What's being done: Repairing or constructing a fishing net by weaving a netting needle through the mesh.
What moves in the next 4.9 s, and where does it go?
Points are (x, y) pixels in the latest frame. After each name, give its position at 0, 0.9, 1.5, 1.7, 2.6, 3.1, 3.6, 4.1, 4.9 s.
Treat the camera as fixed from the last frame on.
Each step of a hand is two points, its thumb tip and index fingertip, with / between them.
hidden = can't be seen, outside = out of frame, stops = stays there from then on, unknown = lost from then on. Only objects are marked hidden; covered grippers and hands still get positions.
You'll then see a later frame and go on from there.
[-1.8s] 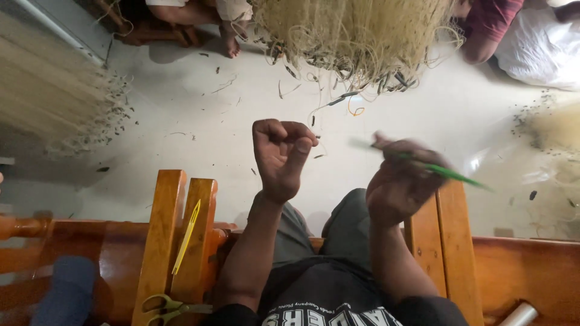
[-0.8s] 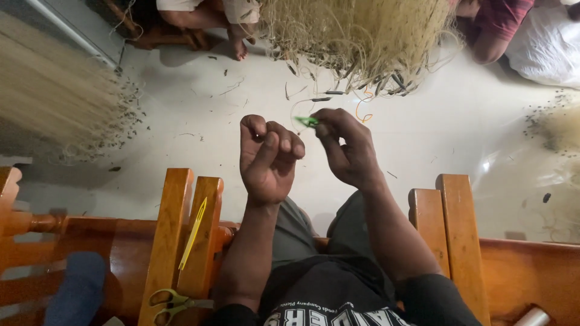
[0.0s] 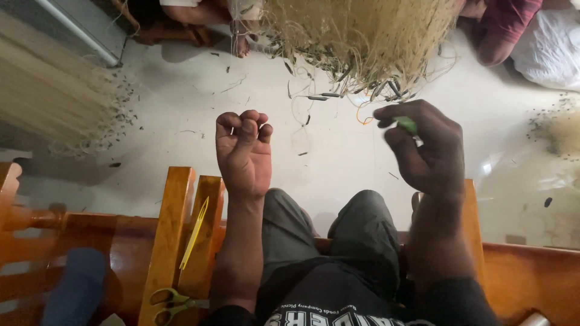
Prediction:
green netting needle: (407, 125) (345, 197) (407, 163) (384, 179) (320, 113) (313, 135) (469, 143) (334, 230) (355, 202)
left hand: (252, 124)/(235, 125) (255, 138)/(239, 131) (249, 141)/(235, 140) (247, 143)/(226, 141) (272, 127)/(259, 129) (294, 123)/(282, 122) (264, 108)/(250, 108) (287, 105)/(257, 102) (266, 113)/(275, 115)
right hand: (389, 124)/(382, 118) (334, 198)/(338, 211) (389, 153)/(393, 180) (370, 181)/(377, 194) (322, 106)/(325, 100) (307, 133)/(305, 114) (459, 157)/(458, 139) (329, 233)/(331, 240) (344, 203)/(345, 218)

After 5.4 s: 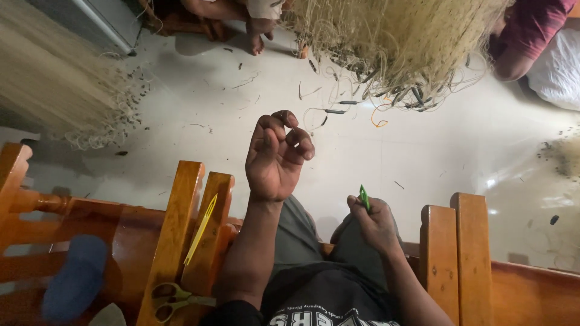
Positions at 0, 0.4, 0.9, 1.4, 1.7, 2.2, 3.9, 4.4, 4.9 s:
green netting needle: (364, 199) (471, 193) (400, 309) (337, 118) (313, 142) (359, 157) (523, 186) (341, 226) (305, 131)
left hand: (269, 131)/(279, 135) (270, 133)/(274, 138) (310, 139)/(289, 136) (280, 131)/(282, 140) (296, 135)/(295, 145) (316, 119)/(316, 127) (267, 136)/(278, 144) (297, 134)/(276, 148) (241, 148)/(245, 152)
right hand: (354, 201)/(356, 219) (443, 176)/(443, 203) outside/(401, 290) (343, 111)/(347, 103) (325, 158)/(345, 116) (350, 151)/(354, 137) (495, 163)/(503, 188) (334, 228)/(340, 233) (317, 132)/(310, 124)

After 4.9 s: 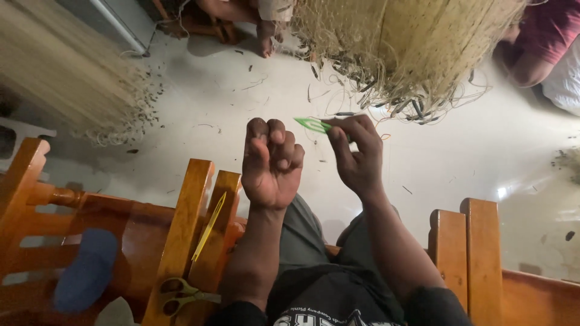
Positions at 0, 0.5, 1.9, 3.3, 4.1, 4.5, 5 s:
green netting needle: (319, 126) (351, 123) (319, 120) (417, 210) (556, 184) (400, 172) (355, 207)
left hand: (257, 140)/(261, 144) (291, 139)/(294, 141) (263, 153)/(274, 155) (376, 153)/(352, 143) (315, 129)/(298, 132) (300, 140)/(285, 138) (296, 154)/(286, 146)
right hand: (331, 127)/(324, 119) (371, 128)/(373, 86) (330, 115)/(331, 117) (425, 221)/(408, 211) (533, 182)/(517, 164) (384, 171)/(380, 181) (342, 214)/(340, 229)

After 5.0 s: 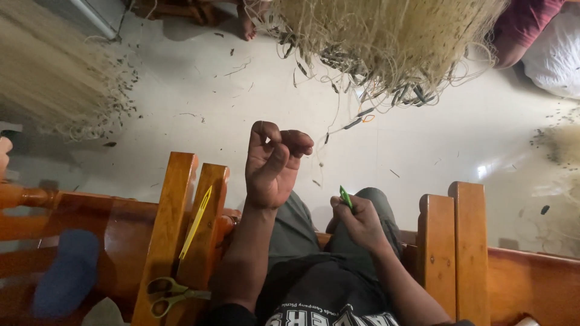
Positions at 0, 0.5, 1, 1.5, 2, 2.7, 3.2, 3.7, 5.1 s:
green netting needle: (346, 198) (344, 204) (391, 184) (344, 199) (359, 191) (332, 107) (366, 147) (439, 162) (327, 102)
left hand: (284, 148)/(273, 140) (288, 158)/(274, 146) (286, 143)/(250, 133) (310, 104)/(267, 109) (297, 101)/(262, 111) (295, 123)/(275, 120) (319, 113)/(297, 111) (295, 97)/(272, 93) (273, 125)/(277, 122)
right hand: (333, 206)/(332, 221) (333, 210)/(333, 223) (368, 190)/(373, 211) (333, 212)/(338, 222) (364, 199)/(347, 201) (340, 99)/(344, 81) (355, 132)/(358, 112) (427, 179)/(420, 168) (337, 108)/(325, 104)

